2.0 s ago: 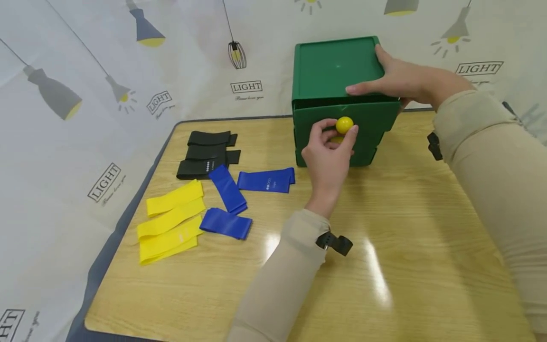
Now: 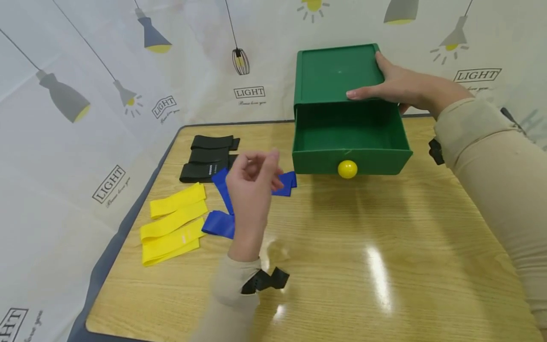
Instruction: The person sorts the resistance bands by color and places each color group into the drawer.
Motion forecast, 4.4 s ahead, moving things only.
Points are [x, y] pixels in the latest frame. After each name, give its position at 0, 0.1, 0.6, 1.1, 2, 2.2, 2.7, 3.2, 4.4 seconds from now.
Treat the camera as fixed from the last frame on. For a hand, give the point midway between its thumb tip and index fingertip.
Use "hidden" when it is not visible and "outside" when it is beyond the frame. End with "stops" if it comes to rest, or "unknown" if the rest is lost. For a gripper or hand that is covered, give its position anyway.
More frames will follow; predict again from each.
blue resistance band: [224, 189] [224, 189] [224, 189] [224, 189] [232, 193] [232, 192] [231, 184] [235, 155] [302, 133]
left hand: [277, 157] [260, 153] [218, 149] [222, 161] [224, 175] [227, 173] [226, 162] [231, 135] [303, 95]

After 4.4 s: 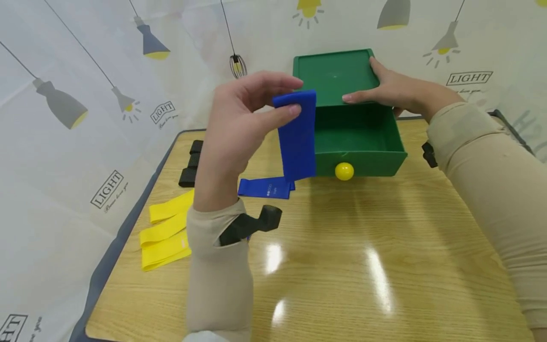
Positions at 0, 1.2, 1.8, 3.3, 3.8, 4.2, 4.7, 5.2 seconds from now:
blue resistance band: [297, 136] [314, 118] [319, 124] [318, 132] stops
left hand: [299, 99] [314, 99] [321, 99] [297, 108] [249, 135] [243, 164] [245, 184] [246, 184]

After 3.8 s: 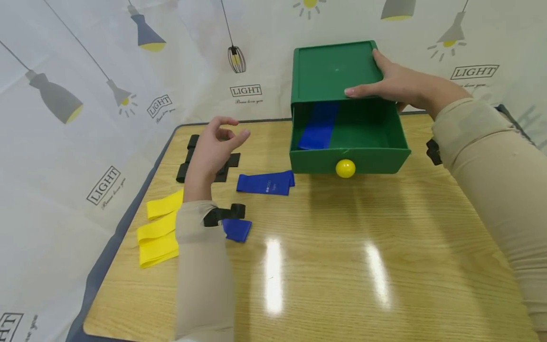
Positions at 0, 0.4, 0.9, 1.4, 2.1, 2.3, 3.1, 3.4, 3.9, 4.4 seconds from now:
blue resistance band: [266, 183] [266, 183] [266, 183] [265, 185] [257, 178] [257, 172] [253, 168] [260, 177] [278, 176] [325, 155]
left hand: [247, 130] [242, 160] [244, 180] [245, 180] [251, 158] [253, 151] [254, 141] [260, 143] [281, 139] [326, 121]

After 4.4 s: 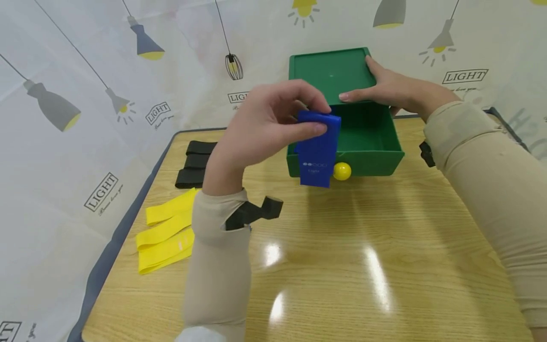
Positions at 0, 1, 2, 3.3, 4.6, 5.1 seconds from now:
blue resistance band: [318, 150] [339, 120] [345, 129] stops
left hand: [321, 123] [348, 77] [345, 109] [338, 103] [242, 129] [220, 147]

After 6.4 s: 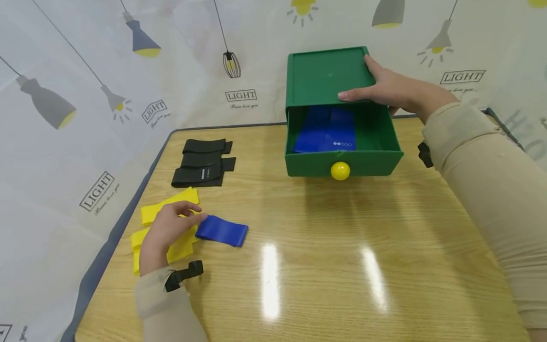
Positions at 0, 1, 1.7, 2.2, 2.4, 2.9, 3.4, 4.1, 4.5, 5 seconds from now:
blue resistance band: [222, 231] [219, 231] [217, 222] [217, 222] [216, 221] [217, 211] [240, 186] [276, 189] [320, 182] [372, 133]
left hand: [209, 211] [211, 217] [212, 202] [214, 207] [213, 203] [217, 196] [236, 170] [270, 157] [313, 144] [366, 95]

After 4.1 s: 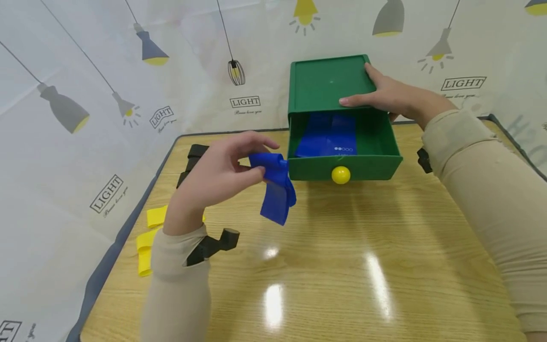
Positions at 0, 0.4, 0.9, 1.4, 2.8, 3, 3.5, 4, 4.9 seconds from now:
blue resistance band: [276, 187] [319, 181] [370, 136] [371, 132] [369, 136] stops
left hand: [272, 160] [314, 148] [365, 101] [364, 102] [358, 125] [358, 125] [363, 116] [355, 162] [344, 177]

